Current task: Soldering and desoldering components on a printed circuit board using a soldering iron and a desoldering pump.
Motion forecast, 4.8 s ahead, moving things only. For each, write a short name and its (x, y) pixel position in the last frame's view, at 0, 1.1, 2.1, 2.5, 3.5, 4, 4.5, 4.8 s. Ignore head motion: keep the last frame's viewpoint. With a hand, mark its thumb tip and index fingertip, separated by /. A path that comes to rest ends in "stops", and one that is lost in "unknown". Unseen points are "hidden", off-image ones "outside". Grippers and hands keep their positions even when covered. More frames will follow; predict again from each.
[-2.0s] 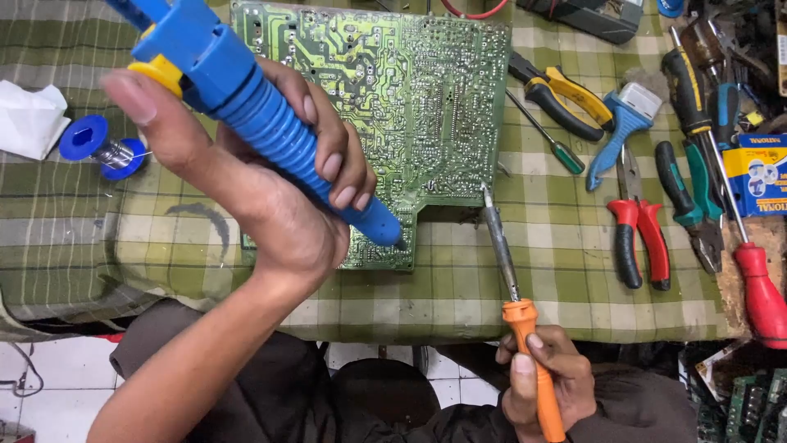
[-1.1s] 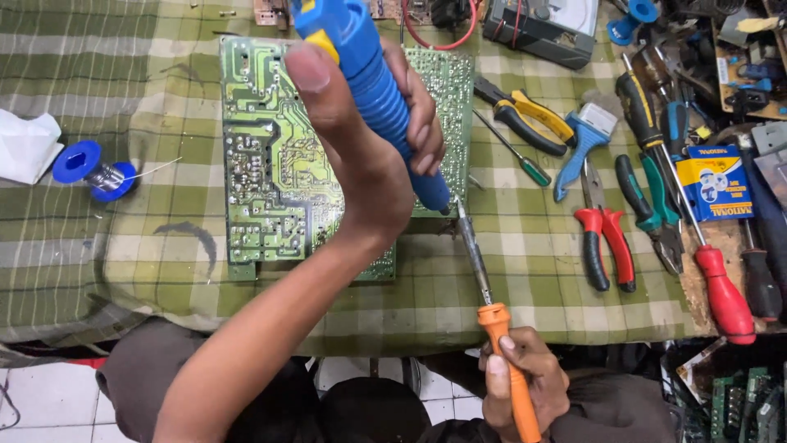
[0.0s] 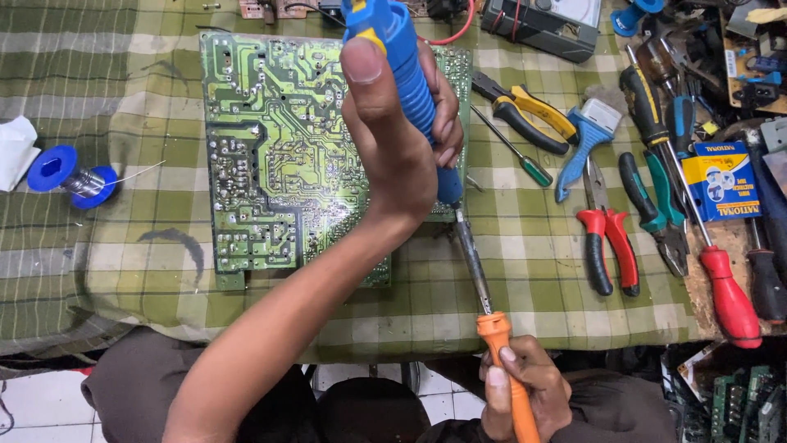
blue desoldering pump: (409, 84) (427, 83) (449, 25) (391, 368) (396, 406) (362, 215) (210, 129) (216, 135)
orange-handled soldering iron: (492, 322) (491, 322) (623, 332) (784, 340) (573, 328) (637, 311) (486, 311) (466, 306)
left hand: (360, 57)/(432, 96) (391, 52)/(447, 94) (594, 30)/(506, 42) (371, 354)/(378, 335) (382, 357)/(374, 384) (384, 253)/(381, 213) (273, 83)/(291, 190) (275, 88)/(295, 203)
right hand: (497, 368)/(501, 362) (496, 367)/(502, 360) (625, 404)/(623, 371) outside/(774, 404) (576, 396)/(565, 396) (622, 371)/(633, 361) (416, 378)/(479, 368) (410, 362)/(462, 367)

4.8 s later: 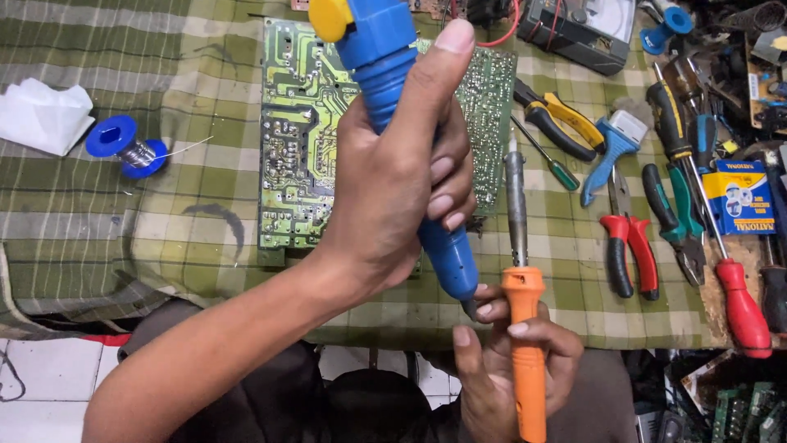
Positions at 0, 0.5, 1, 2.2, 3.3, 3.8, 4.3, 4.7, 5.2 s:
blue desoldering pump: (390, 89) (367, 78) (374, 61) (467, 52) (499, 60) (501, 59) (500, 55) (509, 60) (512, 61)
orange-handled soldering iron: (523, 279) (528, 278) (558, 285) (513, 307) stops
small sliver of waste solder: hidden (483, 309) (436, 290) stops
left hand: (462, 49)/(432, 155) (430, 40)/(421, 142) (441, 41)/(429, 104) (450, 25)/(479, 57) (485, 28)/(511, 68) (490, 23)/(511, 64) (487, 21)/(510, 66) (503, 27)/(515, 77) (513, 42)/(520, 91)
right hand: (467, 329)/(518, 334) (484, 323)/(526, 330) (571, 338)/(595, 306) (515, 345)/(518, 338) (505, 343)/(511, 341) (507, 345)/(512, 340) (506, 343)/(509, 344) (503, 344)/(510, 342) (504, 341)/(510, 336)

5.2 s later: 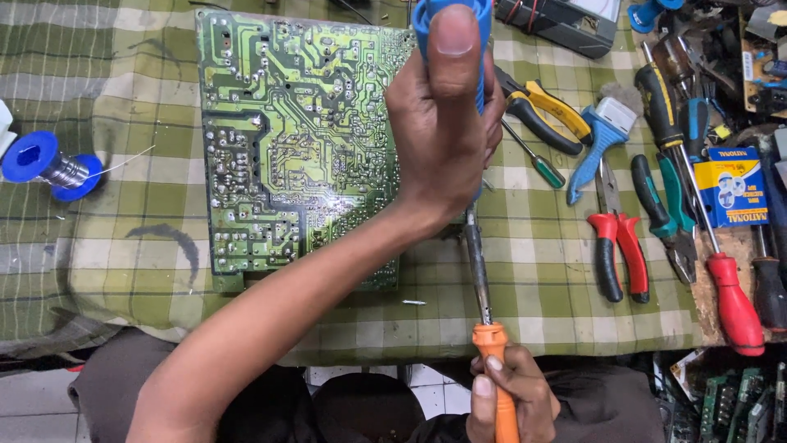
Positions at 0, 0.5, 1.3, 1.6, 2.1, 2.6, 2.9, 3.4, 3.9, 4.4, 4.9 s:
blue desoldering pump: (470, 68) (484, 16) outside outside (406, 299) (7, 140) (88, 188) (103, 261) (64, 260) (16, 250) (153, 211)
orange-handled soldering iron: (488, 333) (583, 345) (669, 377) (581, 364) (695, 322) (537, 330) (500, 334) (425, 344) (402, 335) (456, 336) (518, 331)
right hand: (482, 377)/(489, 369) (599, 409)/(612, 380) outside (596, 433)/(535, 402) (717, 385)/(728, 348) (547, 391)/(573, 370) (493, 396)/(495, 381) (395, 406)/(405, 398) (379, 393)/(385, 386) (461, 415)/(452, 375) (532, 379)/(554, 377)

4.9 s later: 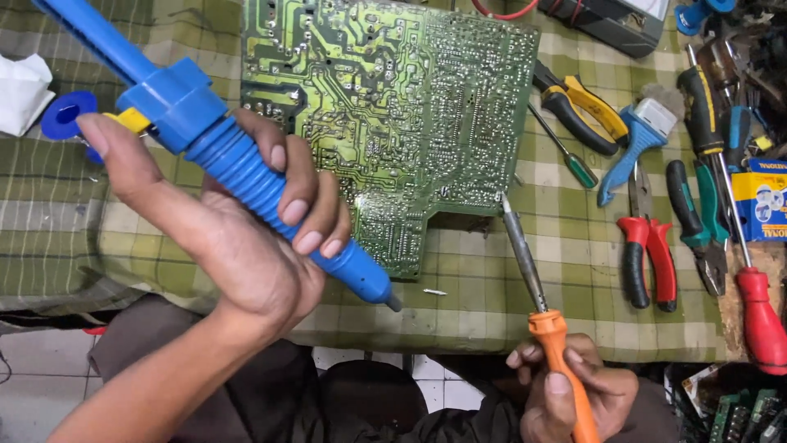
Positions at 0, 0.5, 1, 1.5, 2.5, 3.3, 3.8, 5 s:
blue desoldering pump: (224, 153) (236, 137) (235, 137) (252, 118) (503, 49) (516, 56) (527, 58) (408, 365)
orange-handled soldering iron: (546, 322) (531, 323) (517, 323) (514, 329) (515, 332) (516, 333) (518, 335) (628, 294)
left hand: (93, 138)/(281, 161) (124, 122)/(282, 154) (136, 114)/(282, 152) (134, 103)/(300, 146) (484, 3)/(519, 58) (493, 19)/(529, 76) (512, 14)/(536, 81) (411, 326)/(398, 338)
right hand: (559, 370)/(581, 371) (537, 373)/(536, 357) (514, 372)/(528, 368) (502, 374)/(519, 371) (501, 377)/(513, 373) (500, 373)/(514, 377) (504, 376)/(517, 381) (660, 391)/(644, 362)

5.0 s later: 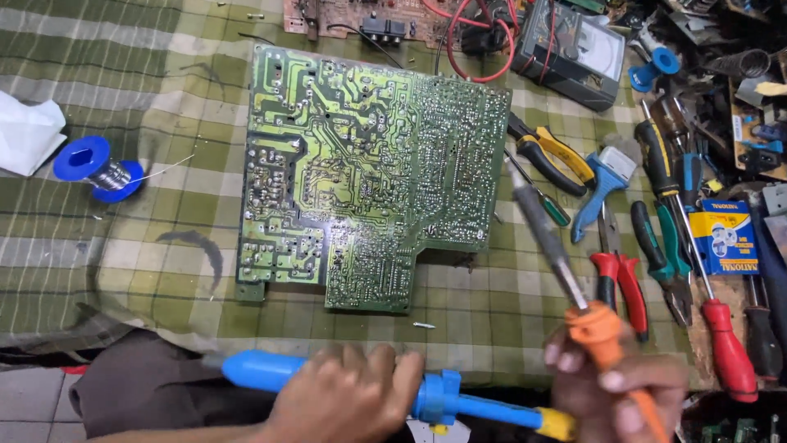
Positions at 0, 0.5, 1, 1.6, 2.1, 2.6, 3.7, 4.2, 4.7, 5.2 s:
blue desoldering pump: (400, 394) (438, 389) (303, 292) (239, 224) (240, 211) (219, 171) (253, 122) (194, 187) stops
orange-handled soldering iron: (592, 322) (615, 293) outside outside outside outside hidden hidden hidden hidden
green printed circuit board: (373, 176) (373, 176) (373, 176) (373, 176) (373, 176) (373, 189) (400, 158) (396, 150) stops
blue spool of solder wire: (100, 170) (100, 170) (100, 170) (100, 170) (100, 170) (100, 170) (100, 170) (89, 166) (76, 161) (368, 271)
left hand: (403, 356)/(390, 368) (428, 356)/(416, 370) (379, 337)/(311, 287) (287, 240)/(235, 228) (286, 228)/(231, 233) (267, 231)/(242, 179) (296, 151)/(243, 129) (147, 161)/(56, 130) (52, 170)/(20, 124) (347, 300)/(372, 308)
right hand: (624, 410)/(611, 385) (653, 378)/(661, 333) outside outside (709, 98)/(700, 93) (521, 160)/(525, 170) (607, 189)/(605, 191) (556, 165)/(557, 167) (580, 156)/(583, 157) (394, 313)/(392, 275)

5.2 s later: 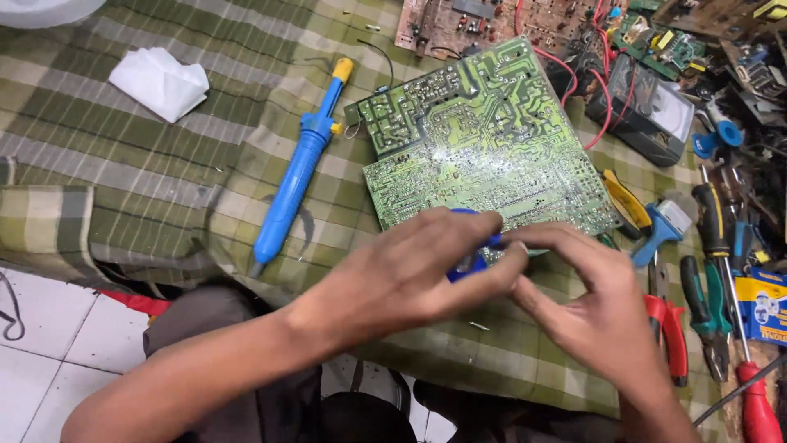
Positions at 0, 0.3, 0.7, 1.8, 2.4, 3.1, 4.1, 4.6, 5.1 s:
orange-handled soldering iron: hidden hidden hidden hidden hidden (709, 266) (608, 333) (613, 339) (607, 335)
blue spool of solder wire: (467, 246) (487, 252) (503, 258) (402, 213) (405, 212) (410, 243) (418, 255) stops
left hand: (469, 257)/(514, 255) (521, 310)/(537, 305) (497, 305)/(495, 230) (410, 244)/(413, 211) (391, 237)/(410, 206) (381, 244)/(422, 202) (388, 251)/(425, 222) (385, 257)/(425, 223) (382, 255)/(424, 224)
right hand: (506, 275)/(507, 244) (490, 293)/(495, 243) (498, 279)/(518, 231) unknown

